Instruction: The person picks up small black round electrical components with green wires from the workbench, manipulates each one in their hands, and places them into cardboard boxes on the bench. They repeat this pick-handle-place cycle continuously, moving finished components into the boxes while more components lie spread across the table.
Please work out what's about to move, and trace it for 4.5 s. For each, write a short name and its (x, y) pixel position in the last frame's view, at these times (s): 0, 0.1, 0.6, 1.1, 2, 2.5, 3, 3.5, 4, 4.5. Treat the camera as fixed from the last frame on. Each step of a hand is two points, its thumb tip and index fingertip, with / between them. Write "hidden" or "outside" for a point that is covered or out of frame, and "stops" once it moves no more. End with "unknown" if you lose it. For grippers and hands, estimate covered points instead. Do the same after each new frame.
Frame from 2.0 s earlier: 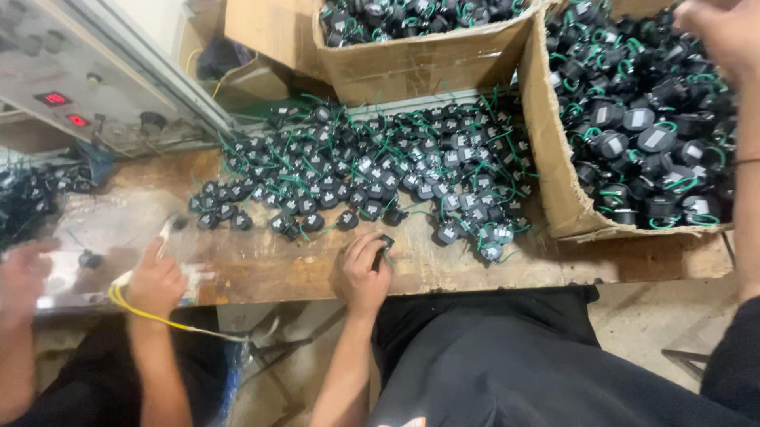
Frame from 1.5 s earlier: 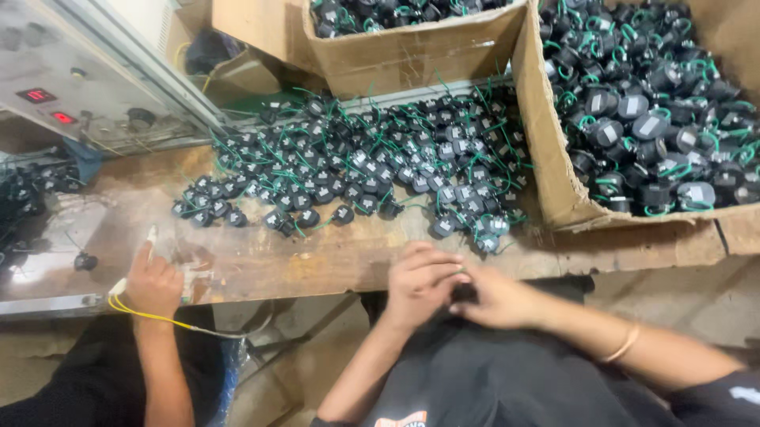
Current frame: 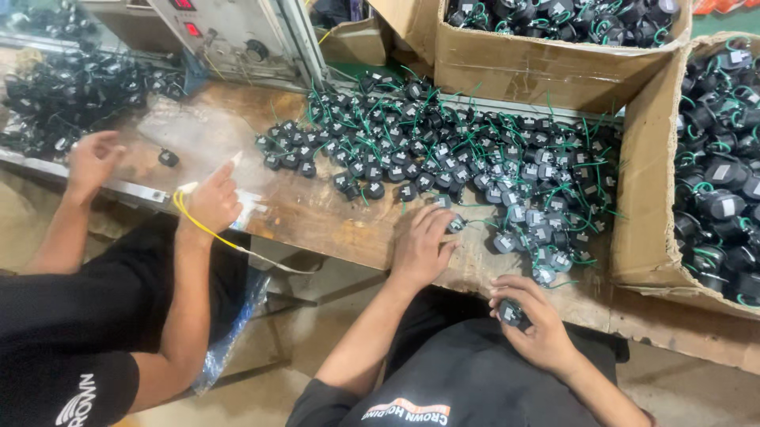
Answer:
black round component with green wire: (513, 313) (511, 310) (517, 309) (500, 302) (494, 310) (494, 318) (495, 306) (497, 332) (502, 331) hidden
black round component with green wire: hidden hidden hidden hidden (350, 194) (415, 241) (492, 294) (481, 327) (487, 327) outside
left hand: (452, 243)/(450, 221) (446, 235)/(449, 222) (430, 219)/(432, 213) (495, 279)/(501, 272) (367, 190)/(339, 170) (393, 228)/(394, 219) (488, 292)/(494, 286) (493, 313)/(505, 308) (484, 319)/(470, 304) (388, 209)/(390, 183)
right hand: (500, 317)/(493, 297) (501, 316)/(494, 296) (501, 315)/(499, 298) (486, 321)/(485, 287) (483, 321)/(479, 292) (482, 324)/(474, 312) (480, 316)/(480, 278) (465, 339)/(459, 311) (472, 337)/(471, 314) (736, 209)/(758, 194)

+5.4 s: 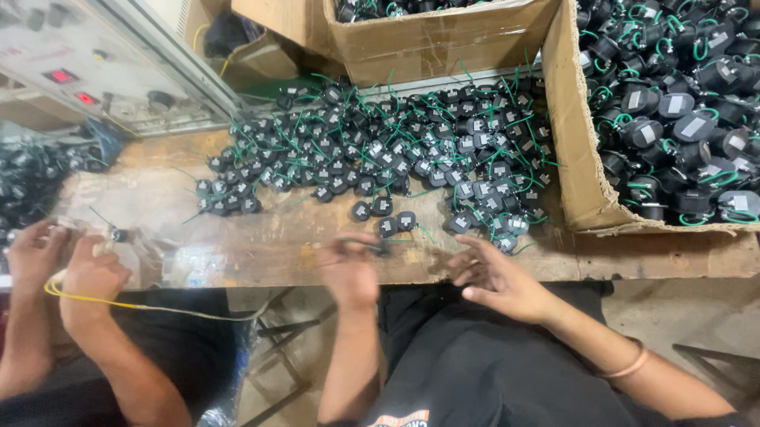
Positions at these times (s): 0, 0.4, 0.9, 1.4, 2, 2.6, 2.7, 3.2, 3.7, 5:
black round component with green wire: (387, 225) (387, 225) (387, 225) (387, 225) (387, 225) (356, 241) (350, 242) (472, 280) (477, 293) (491, 296)
black round component with green wire: (361, 211) (361, 211) (362, 216) (393, 249) (460, 288) (473, 284) (478, 277) hidden hidden hidden
black round component with green wire: (379, 247) (479, 286) (476, 292) (479, 279) (478, 287) hidden hidden hidden hidden hidden
left hand: (358, 235)/(352, 228) (468, 291)/(464, 279) (384, 220)/(376, 210) (390, 241)/(387, 242) (461, 276)/(442, 268) (371, 234)/(357, 225) (363, 232)/(355, 221) (474, 297)/(467, 274) (465, 296)/(465, 282) (390, 240)/(377, 216)
right hand: (467, 295)/(458, 244) (463, 300)/(455, 285) (460, 304)/(457, 287) (467, 292)/(458, 253) (457, 300)/(457, 279) (462, 298)/(447, 263) (464, 288)/(450, 257) (457, 293)/(447, 263) (448, 317)/(449, 295) (456, 306)/(467, 297)

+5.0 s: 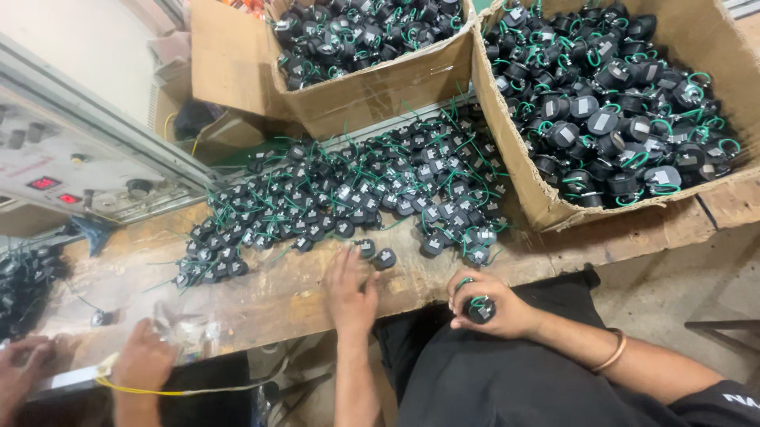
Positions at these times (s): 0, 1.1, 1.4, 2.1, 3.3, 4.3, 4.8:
black round component with green wire: (384, 259) (453, 296) (452, 292) (476, 278) (471, 273) hidden hidden
black round component with green wire: (480, 308) (476, 296) (474, 298) (491, 256) (494, 284) hidden hidden
black round component with green wire: (365, 248) (365, 248) (365, 248) (349, 282) (446, 295) hidden hidden
left hand: (379, 275)/(361, 254) (443, 282)/(450, 276) (446, 299)/(434, 289) (363, 270)/(343, 252) (440, 307)/(437, 295) (337, 238)/(308, 215) (318, 251)/(297, 243)
right hand: (453, 327)/(461, 315) (445, 314)/(442, 279) (446, 310)/(450, 279) (492, 267)/(479, 246) (463, 297)/(458, 270) outside (607, 148)/(606, 139)

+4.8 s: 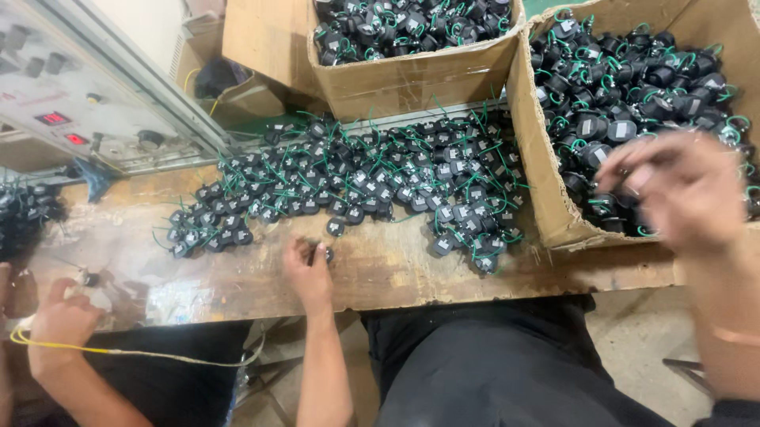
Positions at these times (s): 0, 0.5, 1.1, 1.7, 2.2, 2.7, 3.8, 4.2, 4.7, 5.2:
black round component with green wire: (318, 251) (448, 295) (450, 309) (456, 305) (456, 292) (466, 303) hidden hidden hidden hidden
black round component with green wire: (336, 225) (336, 225) (336, 225) (348, 245) (377, 271) (448, 300) (454, 307) (460, 283) (465, 301) hidden
black round component with green wire: hidden hidden hidden hidden hidden hidden (371, 248) (416, 284) (447, 298) (464, 308)
left hand: (321, 233)/(301, 221) (441, 281)/(443, 275) (412, 284)/(404, 282) (365, 259)/(352, 237) (377, 276)/(380, 269) (435, 293)/(439, 283) (381, 253)/(370, 235) (410, 274)/(405, 262) (445, 299)/(432, 292) (372, 234)/(348, 212)
right hand: (631, 176)/(632, 168) (443, 316)/(429, 281) (442, 323)/(439, 301) (449, 317)/(435, 292) (444, 310)/(438, 266) (443, 318)/(438, 297) (447, 316)/(433, 307) (443, 308)/(439, 267) (443, 317)/(440, 294) (444, 327)/(455, 308)

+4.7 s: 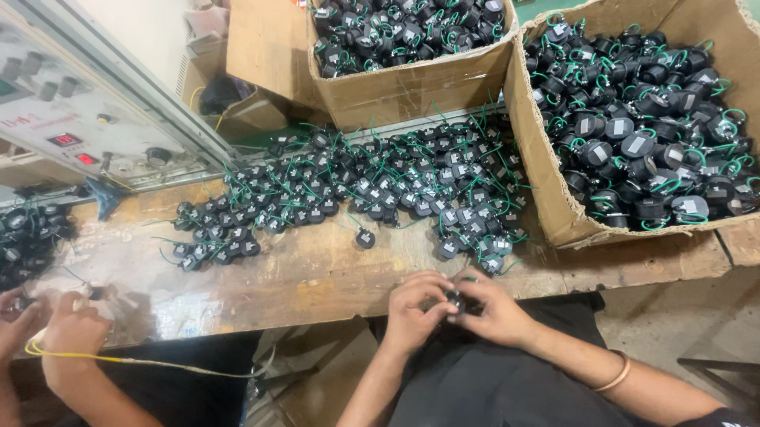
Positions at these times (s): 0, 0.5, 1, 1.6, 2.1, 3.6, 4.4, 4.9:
black round component with green wire: (455, 302) (472, 311) (475, 308) (478, 310) (492, 297) (502, 288) stops
black round component with green wire: (365, 238) (364, 239) (454, 303) (450, 309) (462, 296) (483, 280) stops
left hand: (453, 302)/(439, 296) (377, 241)/(353, 220) (449, 290)/(445, 279) (437, 288)/(426, 287) (356, 224)/(339, 205) (440, 299)/(445, 289) (369, 227)/(352, 209) (377, 243)/(365, 226)
right hand: (452, 321)/(448, 298) (453, 332)/(463, 312) (451, 323)/(445, 284) (451, 327)/(448, 301) (466, 313)/(450, 290) (476, 297)/(468, 272) (478, 291)/(468, 263) (480, 290)/(469, 263)

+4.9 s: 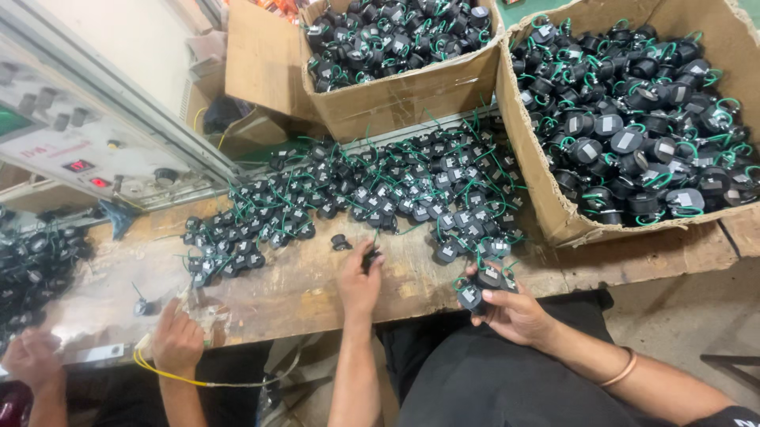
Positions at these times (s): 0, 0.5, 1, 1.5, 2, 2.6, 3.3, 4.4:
black round component with green wire: (506, 285) (494, 294) (497, 301) (574, 288) hidden hidden hidden hidden
black round component with green wire: (488, 278) (477, 282) (480, 286) (550, 271) hidden hidden hidden hidden
black round component with green wire: (369, 257) (460, 299) (456, 311) (516, 281) hidden hidden hidden hidden
black round component with green wire: (340, 242) (340, 242) (340, 242) (340, 241) (330, 264) (469, 308) (466, 318) (475, 315)
left hand: (380, 249)/(367, 233) (459, 286)/(458, 278) (454, 301)/(435, 298) (341, 257)/(340, 237) (333, 254)/(330, 244) (459, 289)/(459, 283) (406, 273)/(403, 276) (385, 234)/(369, 215)
right hand: (484, 292)/(472, 266) (471, 306)/(467, 270) (469, 315)/(468, 277) (531, 297)/(531, 265) (713, 96)/(727, 56) (468, 330)/(450, 288) (460, 336)/(456, 310) (469, 322)/(458, 313)

